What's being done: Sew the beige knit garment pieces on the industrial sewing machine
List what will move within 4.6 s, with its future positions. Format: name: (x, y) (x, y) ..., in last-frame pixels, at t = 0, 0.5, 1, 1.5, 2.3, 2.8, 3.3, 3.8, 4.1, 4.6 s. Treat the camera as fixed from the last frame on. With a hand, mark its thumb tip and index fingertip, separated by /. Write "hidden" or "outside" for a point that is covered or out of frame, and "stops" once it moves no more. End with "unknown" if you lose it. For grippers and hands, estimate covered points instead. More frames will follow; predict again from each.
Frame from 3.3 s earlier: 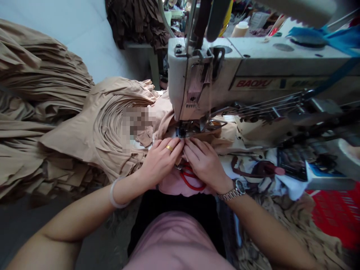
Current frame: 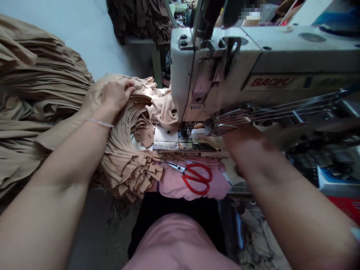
beige knit garment piece: hidden (160, 93) (163, 118) (160, 116) (172, 139) (171, 136) (172, 136) (172, 129) (172, 129) (176, 129)

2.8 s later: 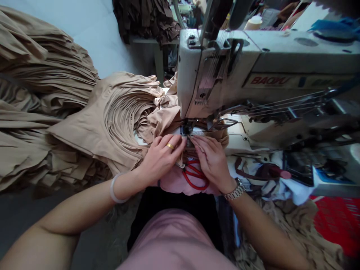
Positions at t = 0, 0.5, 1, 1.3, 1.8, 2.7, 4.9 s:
beige knit garment piece: (173, 131) (174, 131) (174, 125) (175, 125) (178, 125) (176, 122) hidden
left hand: (177, 151)/(186, 140) (179, 150)/(186, 141) (178, 146)/(185, 135) (179, 146)/(185, 137) (181, 146)/(185, 141) (178, 141)/(185, 135) (154, 128)/(147, 130)
right hand: (197, 149)/(191, 138) (191, 154)/(187, 141) (190, 149)/(187, 136) (192, 146)/(187, 135) (191, 147)/(185, 141) (192, 143)/(185, 134) (257, 156)/(254, 156)

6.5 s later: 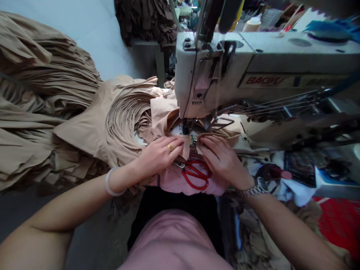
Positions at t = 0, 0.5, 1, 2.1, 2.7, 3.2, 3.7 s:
beige knit garment piece: (169, 124) (169, 124) (169, 123) (172, 125) (171, 120) (170, 115) (174, 114)
left hand: (178, 151)/(182, 146) (180, 148)/(186, 139) (180, 149)/(186, 139) (180, 147)/(183, 143) (185, 142)/(185, 135) (176, 131)/(176, 121) (171, 117)/(174, 110)
right hand: (205, 154)/(197, 147) (195, 153)/(188, 140) (191, 155)/(185, 144) (189, 149)/(185, 143) (192, 142)/(186, 134) (195, 161)/(189, 151) (200, 172)/(193, 162)

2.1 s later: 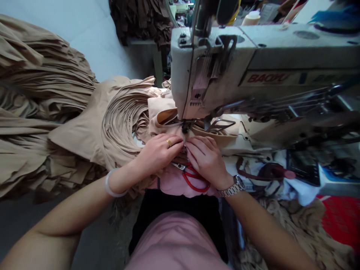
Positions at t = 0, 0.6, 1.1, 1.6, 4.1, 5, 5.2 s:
red-handled scissors: (191, 174) (191, 174) (191, 174) (194, 167) (188, 167) stops
beige knit garment piece: (171, 126) (169, 121) (169, 116) (173, 114) hidden hidden hidden
left hand: (180, 149)/(183, 145) (185, 143)/(184, 136) (175, 133)/(175, 122) (169, 117)/(172, 110) unknown
right hand: (189, 151)/(185, 145) (191, 144)/(185, 136) (195, 163)/(189, 153) (201, 173)/(194, 164) unknown

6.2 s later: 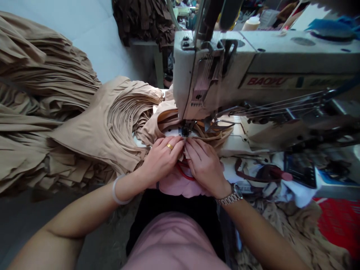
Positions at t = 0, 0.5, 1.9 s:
right hand: (187, 156)/(183, 143) (187, 155)/(184, 142) (191, 145)/(185, 137)

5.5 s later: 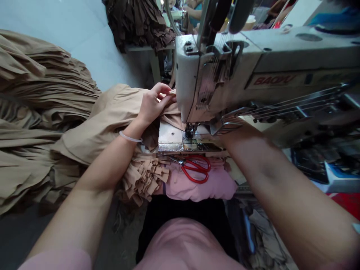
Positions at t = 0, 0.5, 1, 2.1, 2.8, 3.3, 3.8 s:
beige knit garment piece: (170, 105) (161, 118) (168, 123) (172, 126) (170, 126) stops
left hand: (167, 96)/(169, 95) (115, 114)/(117, 113) (171, 146)/(165, 140) (181, 157)/(185, 153) (182, 156)/(188, 145) (181, 156)/(188, 144) (182, 150)/(188, 139)

